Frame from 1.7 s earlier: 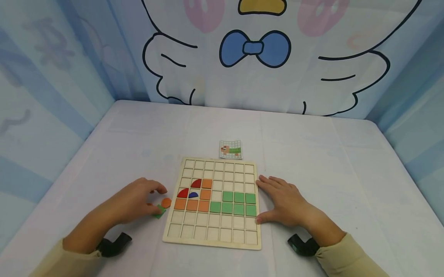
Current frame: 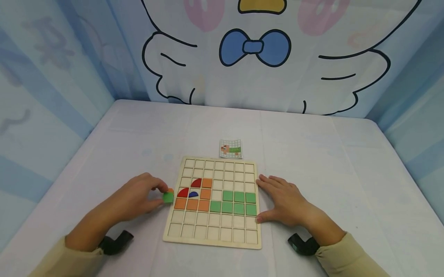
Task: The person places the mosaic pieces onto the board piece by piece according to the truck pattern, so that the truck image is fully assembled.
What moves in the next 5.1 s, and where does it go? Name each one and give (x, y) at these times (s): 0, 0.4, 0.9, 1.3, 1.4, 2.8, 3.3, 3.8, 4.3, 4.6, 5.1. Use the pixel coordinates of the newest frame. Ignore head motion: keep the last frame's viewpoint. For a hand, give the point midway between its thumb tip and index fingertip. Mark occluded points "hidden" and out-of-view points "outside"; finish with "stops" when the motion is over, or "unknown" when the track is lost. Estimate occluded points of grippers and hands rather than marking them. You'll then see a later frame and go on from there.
green square tile: (168, 198) (185, 194) (205, 191) (214, 192) (214, 193) stops
left hand: (169, 198) (186, 195) (206, 190) (214, 191) (214, 191) (217, 193) (215, 191) (202, 188) (188, 185) (179, 186) (174, 193)

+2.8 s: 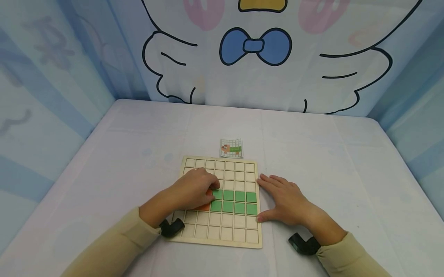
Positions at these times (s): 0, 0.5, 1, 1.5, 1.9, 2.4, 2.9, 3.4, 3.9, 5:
orange round piece: hidden hidden hidden hidden hidden (170, 192) (167, 189) (173, 197) (180, 208) (190, 217)
left hand: (217, 192) (216, 190) (203, 188) (189, 185) (180, 186) (175, 192) (172, 189) (178, 198) (185, 210) (195, 218)

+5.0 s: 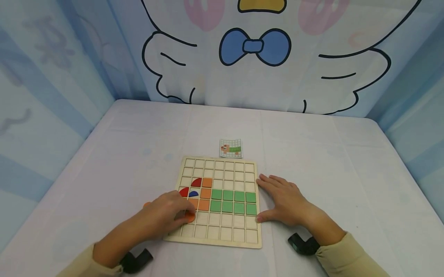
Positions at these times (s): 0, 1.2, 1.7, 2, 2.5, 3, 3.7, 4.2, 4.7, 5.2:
orange round piece: (147, 205) (147, 205) (147, 205) (149, 207) (152, 207) (154, 207) (158, 208) (178, 205) (205, 204) (223, 204)
wooden grid mosaic board: (216, 201) (216, 201) (216, 201) (216, 201) (216, 201) (216, 200) hidden hidden hidden (217, 190)
left hand: (194, 218) (164, 200) (153, 205) (152, 207) (155, 207) (158, 208) (163, 208) (182, 205) (209, 204) (228, 203)

